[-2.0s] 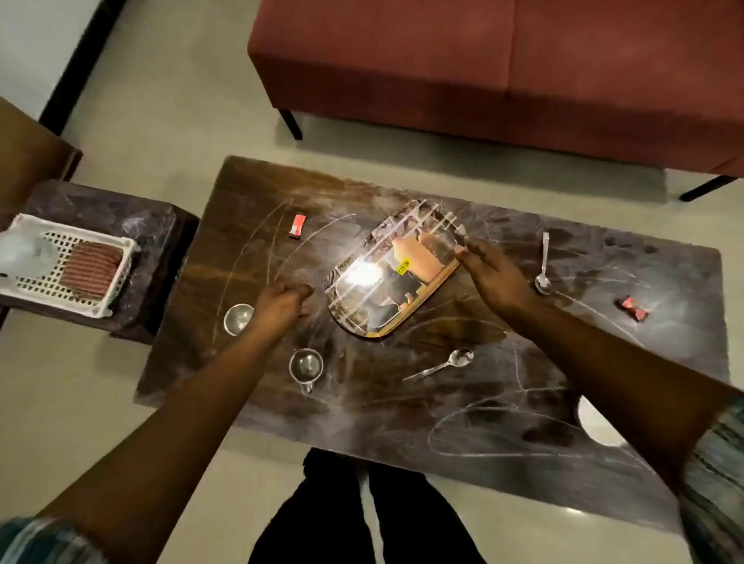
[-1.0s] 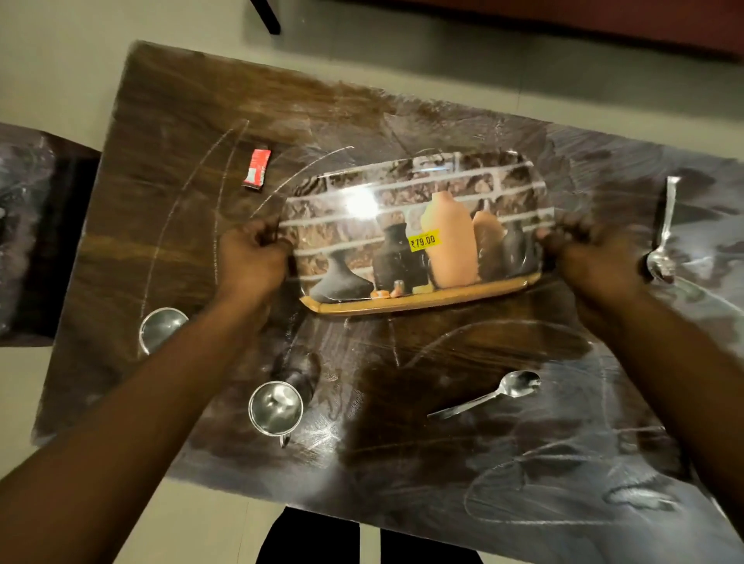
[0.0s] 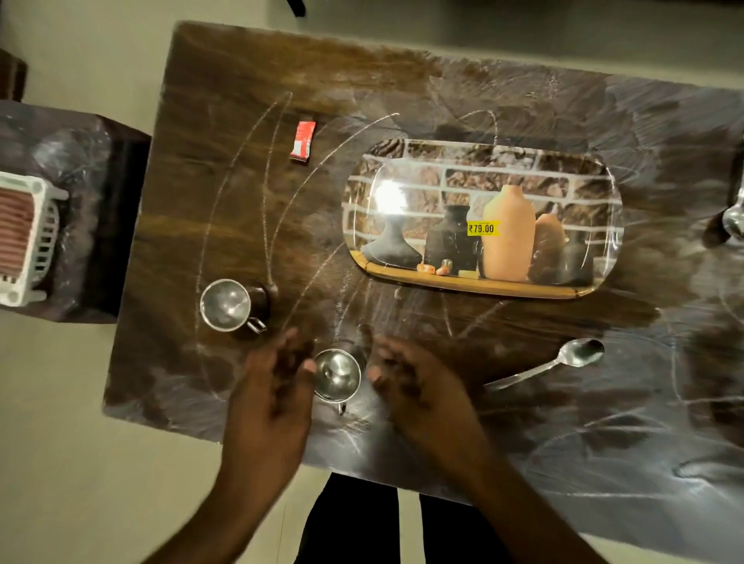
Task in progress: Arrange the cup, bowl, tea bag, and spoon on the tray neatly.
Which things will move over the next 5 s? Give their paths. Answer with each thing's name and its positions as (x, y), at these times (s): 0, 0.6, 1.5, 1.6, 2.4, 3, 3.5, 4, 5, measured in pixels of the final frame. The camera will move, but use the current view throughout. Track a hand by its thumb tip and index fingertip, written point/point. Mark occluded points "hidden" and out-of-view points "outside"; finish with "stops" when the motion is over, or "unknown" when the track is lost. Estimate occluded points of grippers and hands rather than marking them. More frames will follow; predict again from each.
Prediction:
small steel cup: (335, 376) (375, 299) (403, 162) stops
small steel cup: (227, 306) (227, 306) (227, 306) (227, 306) (226, 304) (368, 216) (478, 163) stops
left hand: (310, 363)/(305, 329) (342, 298)/(344, 277) (375, 154)/(386, 157) (369, 154)/(378, 154) (220, 327)/(226, 318) (333, 224)/(341, 213) (467, 192)/(453, 186) (456, 191)/(446, 188) outside
right hand: (369, 373)/(370, 339) (394, 300)/(391, 271) (426, 158)/(415, 158) (427, 154)/(429, 146) (240, 291)/(238, 268) (400, 212)/(404, 192) (509, 161)/(496, 186) (499, 158)/(490, 161) outside

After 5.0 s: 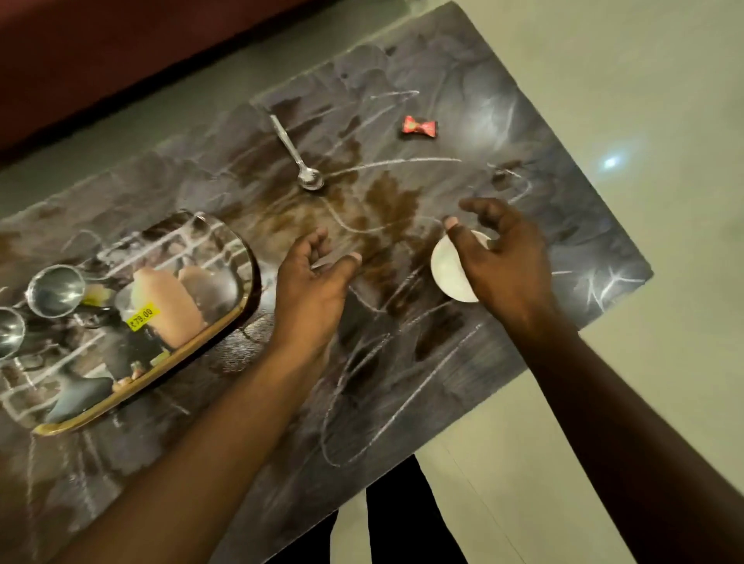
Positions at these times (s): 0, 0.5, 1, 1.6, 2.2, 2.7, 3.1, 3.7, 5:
white bowl: (462, 265) (465, 266) (290, 274) (77, 372) (87, 368) (87, 371) stops
red tea sachet: outside outside outside outside outside outside outside outside (155, 267)
left hand: (355, 252)/(329, 225) (435, 271)/(432, 257) (250, 289)/(254, 278) (32, 399)/(32, 387) (32, 398)/(20, 386) outside outside outside (162, 310)/(153, 295)
right hand: (454, 215)/(461, 200) (495, 262)/(495, 251) (324, 258)/(320, 251) (109, 348)/(115, 341) (108, 345)/(126, 332) outside outside outside (149, 250)/(152, 247)

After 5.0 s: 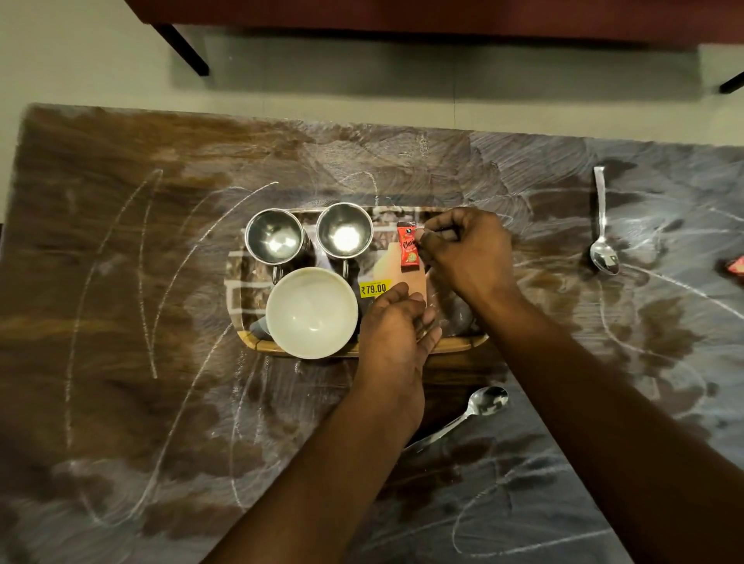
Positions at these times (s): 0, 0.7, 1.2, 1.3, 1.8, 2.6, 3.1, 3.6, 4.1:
red tea sachet: (736, 267) (736, 267) (736, 267) (737, 269) (700, 287) (465, 266) (446, 247) (443, 245) (449, 243)
left hand: (418, 308)/(415, 287) (580, 332)/(583, 316) (705, 321)/(712, 310) (696, 321)/(708, 310) (709, 300)/(687, 255) (462, 291)/(472, 296) (450, 269)/(455, 275) (449, 270)/(452, 282) (425, 391)/(425, 370)
right hand: (425, 234)/(427, 231) (688, 326)/(687, 313) outside outside (719, 300)/(717, 287) (489, 252)/(483, 243) (458, 242)/(461, 229) (452, 240)/(457, 230) (502, 344)/(510, 340)

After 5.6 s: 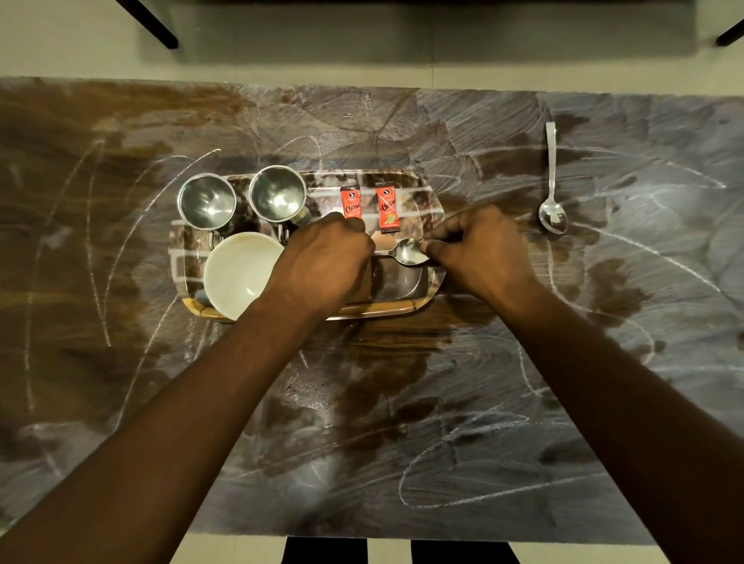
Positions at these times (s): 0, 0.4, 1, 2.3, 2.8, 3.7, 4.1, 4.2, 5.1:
printed serving tray: (307, 244) (307, 244) (307, 244) (307, 244) (307, 244) (310, 247) (245, 249) (204, 251) outside
small steel cup: (207, 202) (207, 202) (207, 202) (207, 202) (207, 202) (207, 202) (129, 204) (70, 210) outside
small steel cup: (278, 194) (278, 194) (278, 194) (278, 194) (278, 194) (278, 194) (203, 183) (146, 181) outside
white bowl: (245, 276) (245, 276) (245, 276) (245, 276) (245, 276) (245, 276) (195, 289) (156, 295) (29, 380)
red tea sachet: (351, 203) (351, 203) (351, 203) (351, 203) (351, 203) (351, 203) (290, 197) (247, 191) outside
red tea sachet: (387, 207) (387, 207) (387, 207) (387, 207) (387, 207) (387, 207) (328, 188) (285, 178) outside
steel spoon: (379, 252) (378, 251) hidden (374, 251) (374, 251) (374, 251) (325, 239) (289, 233) (15, 253)
steel spoon: (552, 179) (552, 179) (551, 178) (378, 288) (375, 289) (379, 289) (342, 282) (314, 278) (69, 263)
left hand: (358, 252)/(352, 247) (352, 249)/(354, 246) (418, 255)/(410, 248) (352, 294)/(358, 288) (355, 294)/(360, 287) (176, 269)/(179, 256) (84, 299)/(82, 284) (32, 317)/(30, 302) outside
right hand: (424, 245)/(425, 244) (425, 241)/(429, 234) (551, 220)/(548, 231) (424, 279)/(435, 284) (419, 281)/(437, 280) (442, 233)/(435, 222) (403, 204)/(394, 192) (373, 187)/(360, 179) (23, 172)/outside

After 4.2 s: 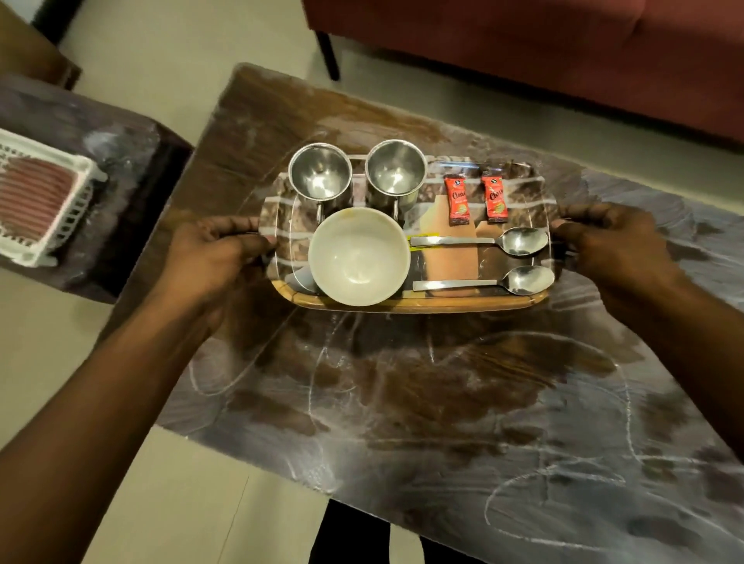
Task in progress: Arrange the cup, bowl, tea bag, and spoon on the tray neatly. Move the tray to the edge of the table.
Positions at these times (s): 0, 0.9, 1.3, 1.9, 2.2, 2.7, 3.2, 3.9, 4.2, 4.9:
printed serving tray: (410, 234) (215, 244) (214, 245) (218, 247) (214, 233) stops
small steel cup: (320, 173) (146, 279) (164, 289) (168, 290) (143, 288) stops
small steel cup: (395, 169) (173, 218) (176, 230) (178, 234) (165, 233) stops
white bowl: (359, 256) (229, 292) (235, 285) (239, 285) (215, 277) stops
red tea sachet: (457, 199) (220, 185) (211, 196) stops
red tea sachet: (494, 198) (234, 156) (221, 169) (224, 174) stops
steel spoon: (480, 241) (261, 192) (250, 195) stops
steel spoon: (484, 283) (294, 211) (279, 205) stops
left hand: (270, 241)/(274, 230) (147, 357)/(151, 354) (176, 355)/(176, 353) (186, 355)/(184, 354) (149, 358)/(149, 368) outside unknown
right hand: (559, 226)/(550, 216) (289, 137)/(269, 131) (267, 146)/(239, 142) (245, 151)/(239, 147) (245, 146)/(240, 131) outside unknown

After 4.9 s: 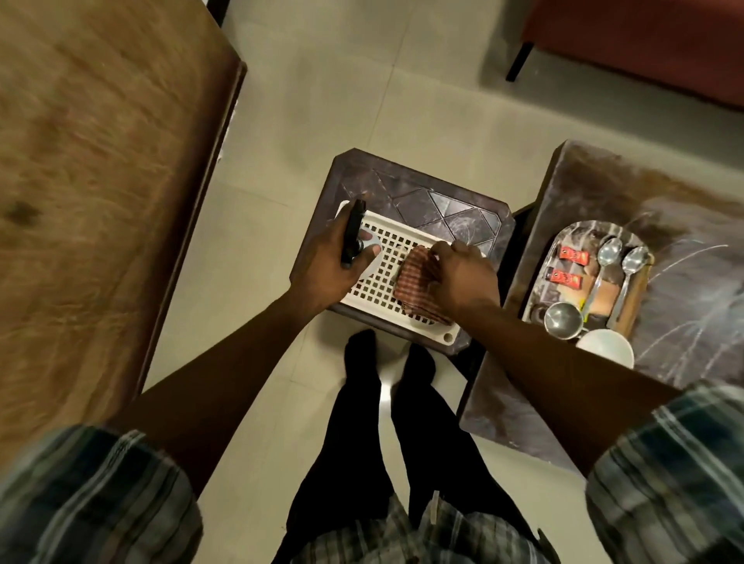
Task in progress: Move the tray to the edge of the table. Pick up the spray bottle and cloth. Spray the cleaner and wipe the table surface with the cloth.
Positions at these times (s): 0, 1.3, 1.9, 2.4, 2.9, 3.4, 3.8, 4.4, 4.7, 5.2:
white spray bottle with black nozzle: (362, 249) (361, 255) (419, 272) outside outside outside outside outside outside outside
red checkered cloth: (421, 283) (417, 300) (517, 293) outside outside outside outside outside outside outside
left hand: (378, 246)/(362, 204) (375, 252)/(364, 215) (486, 241)/(486, 222) outside unknown
right hand: (439, 283)/(438, 260) (437, 298)/(431, 278) (542, 308)/(533, 287) outside unknown

